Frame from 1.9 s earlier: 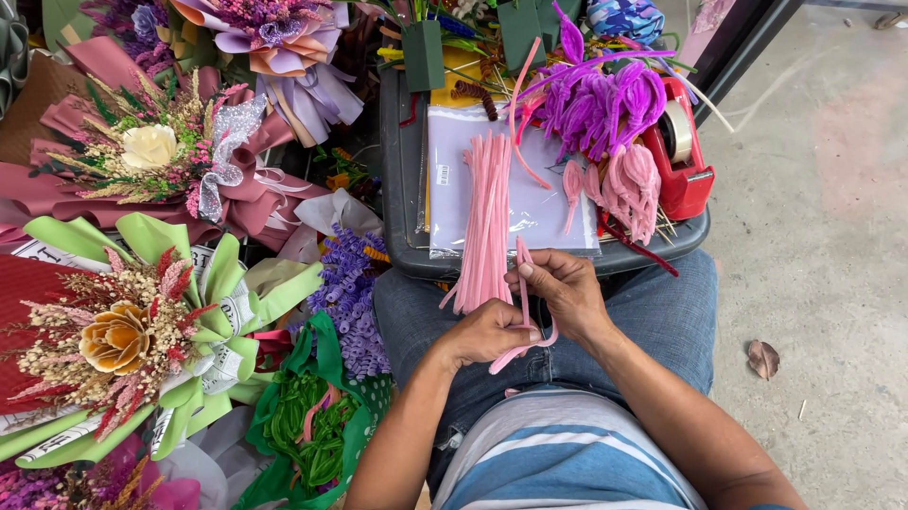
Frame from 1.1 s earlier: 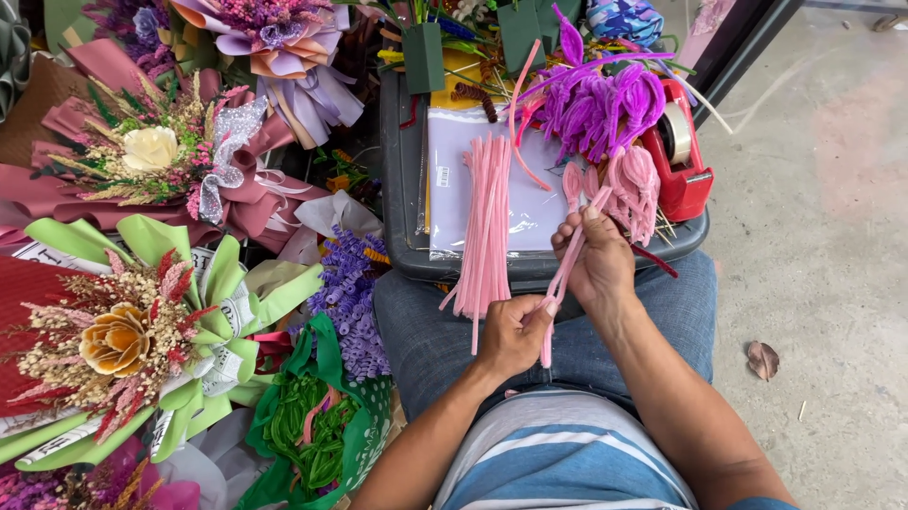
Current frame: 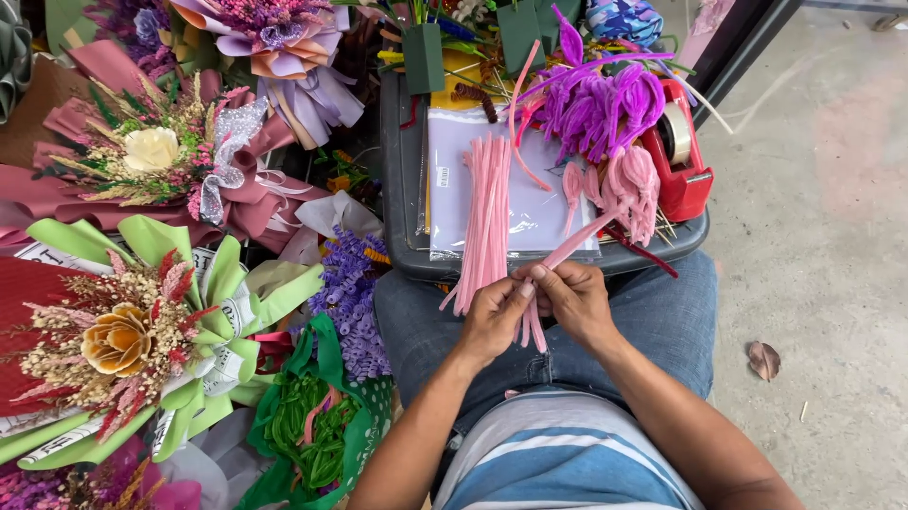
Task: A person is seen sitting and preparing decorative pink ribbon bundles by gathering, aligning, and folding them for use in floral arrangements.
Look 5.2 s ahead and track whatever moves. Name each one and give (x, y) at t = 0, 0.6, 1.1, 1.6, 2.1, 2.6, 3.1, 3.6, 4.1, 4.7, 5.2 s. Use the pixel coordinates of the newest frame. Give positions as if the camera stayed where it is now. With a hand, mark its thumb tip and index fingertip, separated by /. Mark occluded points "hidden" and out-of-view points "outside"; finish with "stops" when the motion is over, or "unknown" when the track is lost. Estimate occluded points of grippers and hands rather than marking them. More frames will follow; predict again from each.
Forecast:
small folded bunch of pink pipe cleaners: (542, 271) (541, 268) (543, 269) (542, 281) (533, 275) (549, 290) (550, 288) (549, 286) (552, 287) (546, 284) (545, 292)
left hand: (538, 285)/(539, 311) (531, 280)/(541, 289) (527, 282)/(530, 302) (523, 295)/(527, 295) (522, 287)/(525, 301) (530, 281)/(535, 288) (537, 296)/(534, 313) (542, 304)/(547, 313) (547, 301)/(555, 304) (541, 292)/(535, 272) (532, 296)/(531, 303)
right hand: (531, 266)/(525, 278) (540, 254)/(528, 262) (542, 267)/(544, 277) (525, 283)/(532, 279) (538, 276)/(537, 268) (545, 278)/(549, 294) (535, 288)/(558, 301) (565, 226)/(554, 240) (547, 265)/(537, 281) (547, 272)/(540, 279) (539, 282)/(544, 288)

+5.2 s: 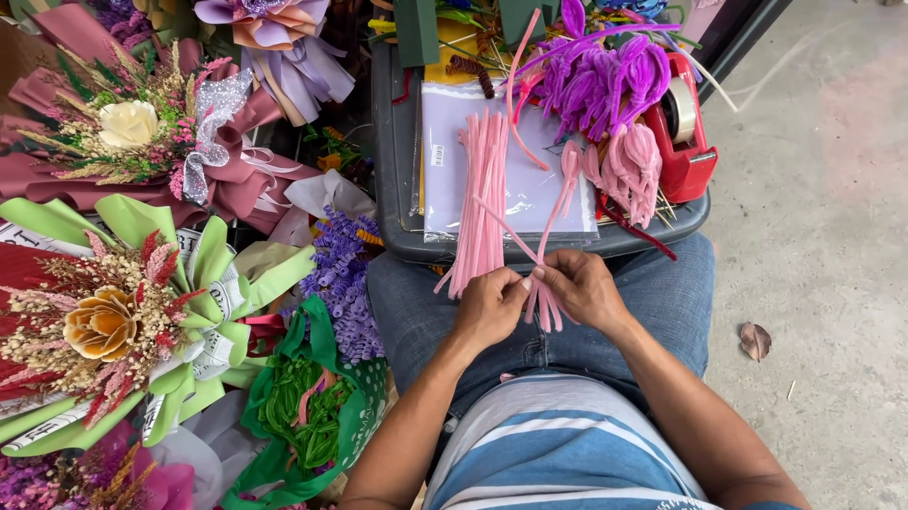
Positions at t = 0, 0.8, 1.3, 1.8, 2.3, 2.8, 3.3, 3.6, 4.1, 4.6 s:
small folded bunch of pink pipe cleaners: (541, 283) (546, 278) (545, 269) (545, 265) (545, 267) (546, 266) (549, 265) (547, 267) stops
left hand: (527, 288)/(526, 295) (528, 288)/(533, 299) (530, 281)/(533, 306) (530, 279)/(534, 304) (529, 287)/(521, 305) (532, 279)/(535, 307) (538, 281)/(538, 314) (536, 283)/(546, 303) (539, 288)/(541, 286) (536, 295)/(532, 319)
right hand: (534, 273)/(539, 280) (543, 270)/(544, 278) (540, 257)/(541, 268) (543, 267)/(542, 256) (542, 267)/(544, 266) (546, 263)/(548, 266) (551, 251)/(553, 266) (543, 254)/(549, 270) (540, 261)/(547, 271) (545, 258)/(547, 277)

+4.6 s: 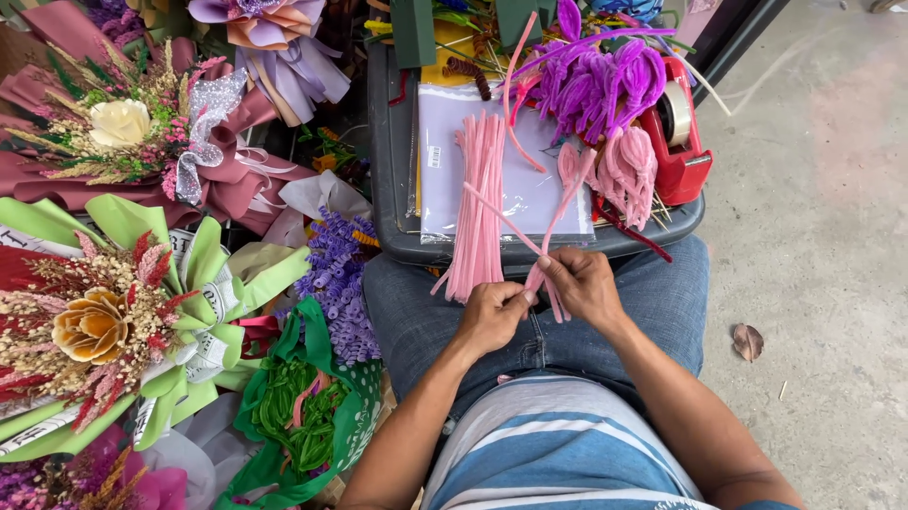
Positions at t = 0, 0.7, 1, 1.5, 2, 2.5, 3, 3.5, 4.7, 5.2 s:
left hand: (533, 296)/(529, 319) (526, 279)/(530, 296) (522, 279)/(526, 294) (529, 284)/(527, 295) (520, 287)/(519, 296) (522, 279)/(526, 294) (526, 282)/(528, 293) (527, 283)/(525, 309) (511, 279)/(513, 301) (530, 276)/(530, 298)

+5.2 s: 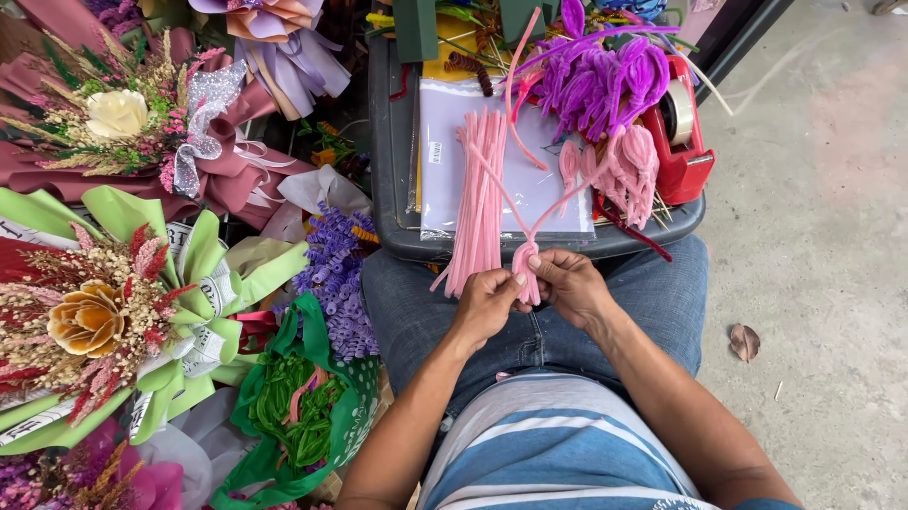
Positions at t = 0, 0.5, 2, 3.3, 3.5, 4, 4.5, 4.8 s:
small folded bunch of pink pipe cleaners: (526, 264) (512, 253) (512, 245) (518, 253) stops
left hand: (529, 274)/(529, 296) (511, 263)/(519, 282) (524, 260)/(534, 262) (522, 272)/(525, 290) (516, 270)/(524, 285) (529, 264)/(537, 280) (528, 265)/(531, 295) (518, 250)/(520, 263)
right hand: (532, 257)/(531, 265) (520, 265)/(523, 267) (523, 265)/(514, 276) (520, 270)/(523, 259) (513, 272)/(505, 271) (520, 273)/(520, 289) (516, 281)/(522, 304) (518, 280)/(523, 309)

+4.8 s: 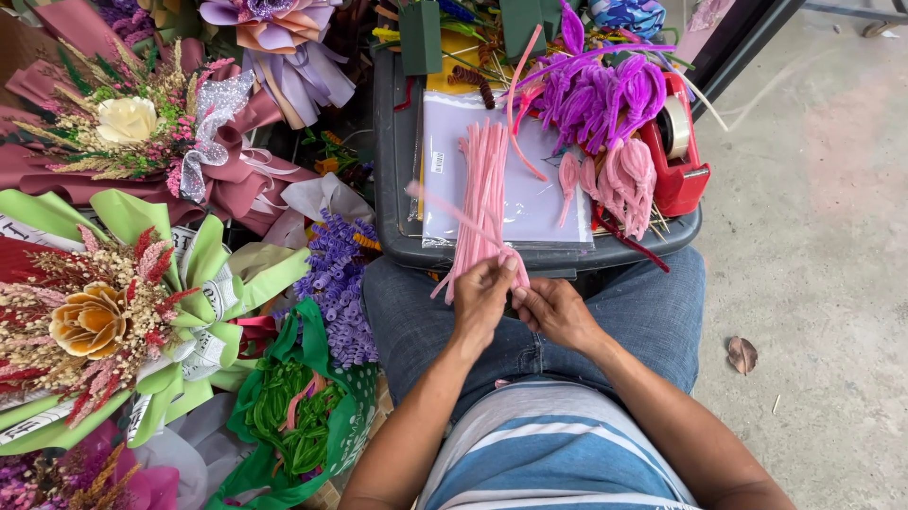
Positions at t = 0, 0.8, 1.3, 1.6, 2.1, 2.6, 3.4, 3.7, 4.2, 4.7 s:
left hand: (516, 258)/(518, 270) (503, 252)/(500, 270) (507, 251)/(506, 266) (522, 257)/(516, 264) (522, 259)/(524, 254) (532, 280)/(526, 274) (529, 281)/(523, 277) (529, 275)/(522, 273) (518, 263)/(518, 273) (517, 272)/(507, 275)

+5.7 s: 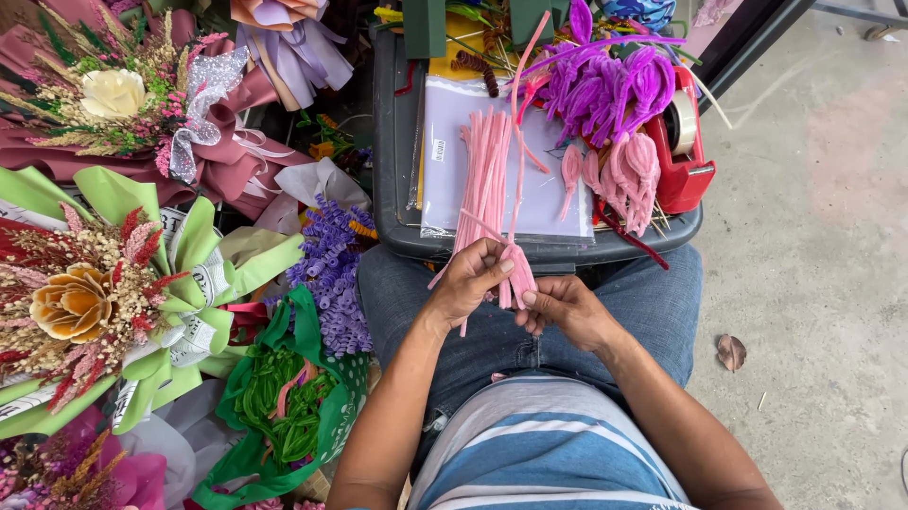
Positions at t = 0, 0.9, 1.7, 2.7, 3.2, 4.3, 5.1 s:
left hand: (513, 262)/(507, 260) (505, 253)/(505, 266) (509, 248)/(508, 257) (533, 270)/(517, 295) (523, 260)/(519, 268) (516, 272)/(505, 277) (519, 263)/(509, 275)
right hand: (526, 294)/(527, 311) (526, 296)/(527, 314) (515, 289)/(514, 309) (510, 302)/(519, 315) (519, 292)/(522, 322) (526, 291)/(528, 291) (525, 285)/(525, 286)

